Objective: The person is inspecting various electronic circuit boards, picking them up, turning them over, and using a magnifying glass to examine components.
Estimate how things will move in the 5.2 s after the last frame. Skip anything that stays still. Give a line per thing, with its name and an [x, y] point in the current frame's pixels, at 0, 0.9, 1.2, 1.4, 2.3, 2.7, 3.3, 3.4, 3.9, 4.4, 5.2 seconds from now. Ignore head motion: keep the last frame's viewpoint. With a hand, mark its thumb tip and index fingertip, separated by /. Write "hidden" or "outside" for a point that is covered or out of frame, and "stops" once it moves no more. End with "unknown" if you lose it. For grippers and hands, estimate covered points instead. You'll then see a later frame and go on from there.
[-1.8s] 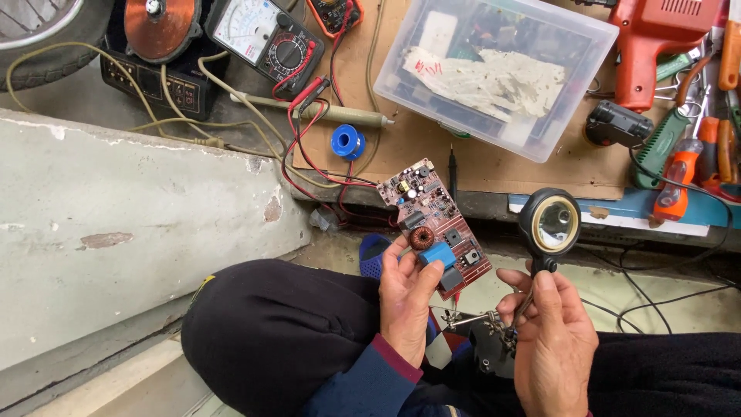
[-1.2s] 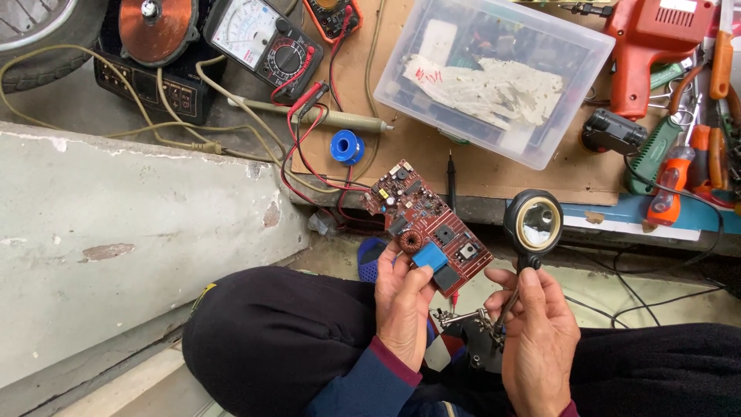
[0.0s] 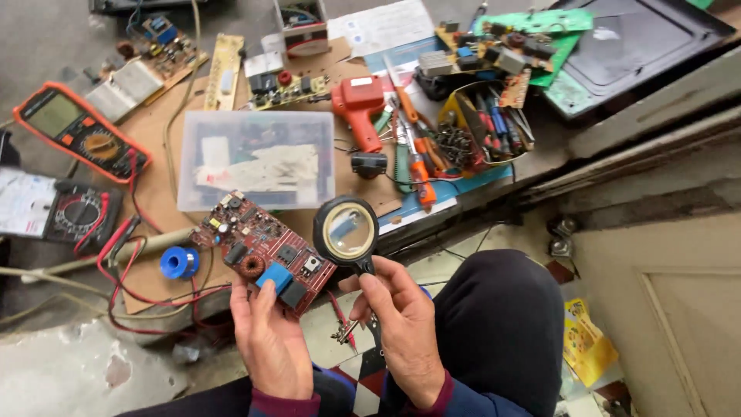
red-brown circuit board with blue capacitor: [264, 251] outside [110, 218] [101, 203] [279, 187] [510, 248] [591, 348] [589, 345] [628, 342] hidden hidden
magnifying glass on a clip stand: [346, 233] [247, 66] [210, 66] [230, 71] [204, 60] stops
yellow and green circuit board with heatsink: [515, 44] [515, 44] [515, 44] [515, 44] [515, 44] [515, 44] [515, 44] [515, 44] [515, 44] [515, 42] outside
left hand: [268, 290]/[247, 260] [48, 279]/[40, 224] [154, 234]/[158, 201] [149, 224]/[158, 194] [257, 221]/[223, 164] [409, 226]/[395, 195] [386, 227]/[387, 219] [386, 227]/[387, 220] [409, 193]/[416, 183] [404, 186]/[413, 181] [420, 180]/[429, 175]
right hand: [366, 281]/[358, 259] [275, 123]/[266, 106] [242, 120]/[237, 104] [257, 128]/[253, 121] [324, 195]/[309, 180] [484, 270]/[481, 260] [567, 363]/[562, 360] [575, 359]/[570, 369] [520, 166]/[521, 163] [503, 78]/[505, 60] outside

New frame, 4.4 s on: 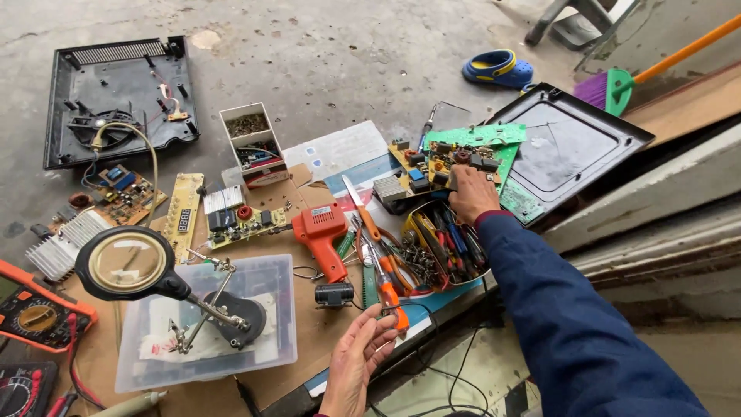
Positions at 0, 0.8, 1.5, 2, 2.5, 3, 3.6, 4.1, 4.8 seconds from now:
magnifying glass on a clip stand: [127, 264] [127, 264] [127, 264] [127, 264] [157, 256] [279, 405] outside outside outside
yellow and green circuit board with heatsink: [461, 162] [478, 133] [351, 311] outside outside outside outside outside outside
left hand: [371, 322]/[380, 309] [386, 315]/[396, 303] [346, 367]/[335, 315] outside outside outside outside outside outside
right hand: [456, 190]/[455, 173] [521, 140]/[515, 138] [426, 324]/[413, 293] outside [231, 298]/[229, 280] [352, 387]/[330, 366] outside outside outside

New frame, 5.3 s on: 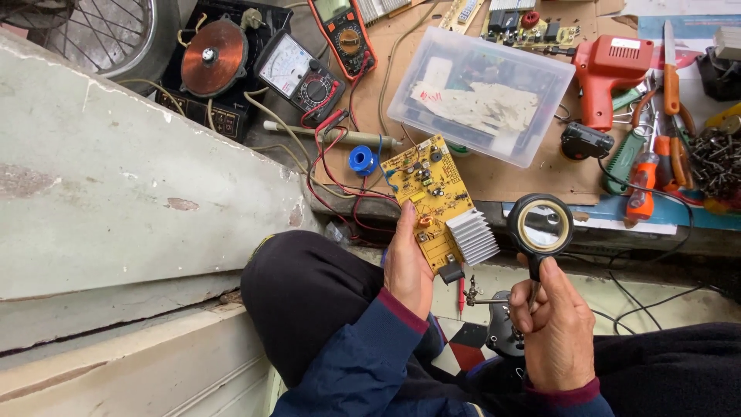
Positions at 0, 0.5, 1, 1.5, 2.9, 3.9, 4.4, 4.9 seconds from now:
left hand: [406, 210]/[429, 199] [409, 209]/[435, 200] [412, 211]/[437, 202] [416, 210]/[441, 204] [418, 212]/[445, 214] [419, 212]/[445, 209] [418, 213]/[443, 208] [417, 220]/[432, 212]

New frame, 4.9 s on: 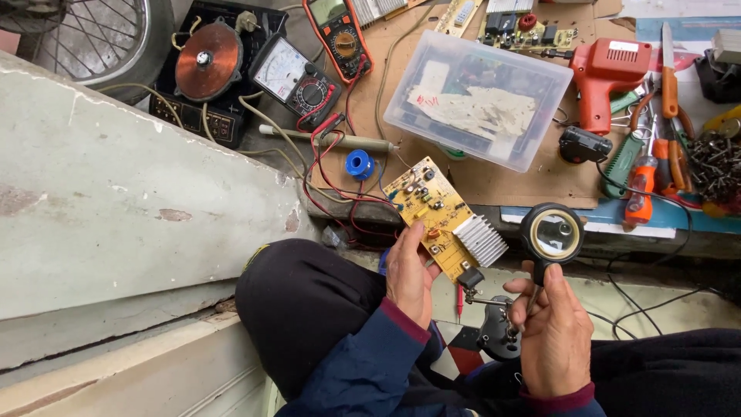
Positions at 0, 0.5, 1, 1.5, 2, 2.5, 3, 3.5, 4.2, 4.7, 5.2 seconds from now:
magnifying glass on a clip stand: [552, 235] [526, 223] [576, 245] [606, 248] [597, 246] [561, 250] [513, 260] [487, 266] [504, 248] [525, 252] [520, 260]
yellow and green circuit board with heatsink: [442, 220] [440, 214] [464, 232] [483, 229] [513, 248] [512, 230] [491, 220] [504, 217] [497, 214] [465, 221] [464, 231]
left hand: [415, 227]/[430, 218] [427, 232]/[433, 224] [465, 264]/[468, 249] [464, 250]/[441, 192] [502, 262]/[504, 232] [487, 251]/[497, 224] [474, 236]/[480, 217] [486, 242]/[490, 215] [500, 234]/[483, 213] [431, 197]/[445, 198] [424, 201]/[463, 207]
right hand: [558, 270]/[528, 262] [533, 246]/[507, 249] [513, 249]/[512, 253] [531, 254]/[529, 259] [524, 265]/[523, 236] [512, 266]/[501, 264] [499, 290]/[495, 286] [486, 299]/[501, 298] [492, 292]/[493, 313] [525, 298]/[516, 291] [535, 306]/[502, 297]

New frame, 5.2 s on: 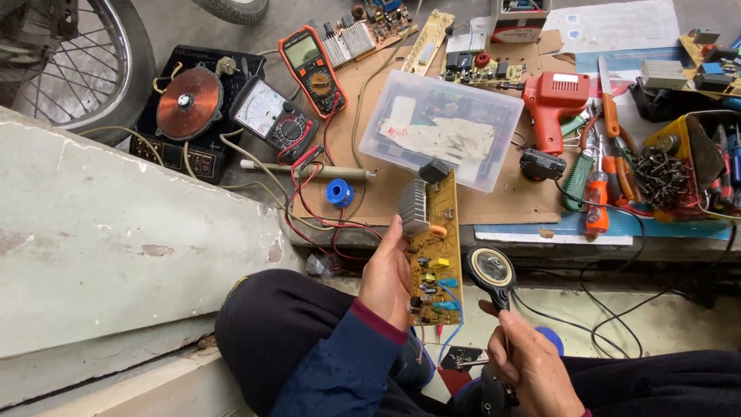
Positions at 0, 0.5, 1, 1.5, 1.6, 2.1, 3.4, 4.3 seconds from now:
magnifying glass on a clip stand: [491, 270] [468, 277] [477, 268] [490, 269] [490, 268] [493, 270] [458, 233] [453, 230]
yellow and green circuit board with heatsink: [434, 246] [407, 255] [385, 253] [386, 256] [388, 257] [396, 263] [404, 266] [402, 266]
left hand: [395, 221]/[431, 223] [403, 241]/[434, 243] [398, 251]/[423, 242] [388, 247]/[431, 244] [387, 251]/[436, 246] [387, 256]/[446, 264] [415, 256]/[458, 251] [412, 254]/[455, 246]
right hand: [509, 313]/[479, 308] [487, 338]/[464, 338] [501, 325]/[480, 313] [511, 322]/[486, 318] [510, 322]/[485, 319] [517, 321]/[488, 312] [484, 295]/[468, 274] [478, 291]/[463, 272]

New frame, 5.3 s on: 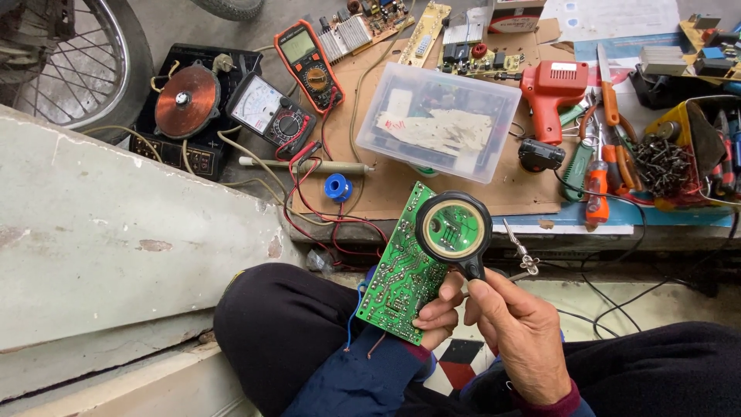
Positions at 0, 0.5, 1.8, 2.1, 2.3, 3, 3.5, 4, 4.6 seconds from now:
magnifying glass on a clip stand: [454, 229] [532, 217] [538, 231] [536, 233] [535, 231] [520, 233] [451, 252] stops
yellow and green circuit board with heatsink: [404, 265] [432, 248] [439, 241] [440, 243] [439, 244] [443, 245] [444, 239] stops
left hand: [403, 254]/[453, 236] [393, 230]/[429, 227] [405, 233]/[416, 233] [406, 233]/[419, 234] [402, 231]/[418, 232] [408, 232]/[419, 238] [412, 232]/[426, 236] stops
right hand: [480, 293]/[467, 270] [544, 274]/[523, 262] [546, 283]/[523, 272] [544, 283]/[522, 272] [542, 283]/[521, 272] [528, 290]/[509, 276] [476, 308]/[466, 284] stops

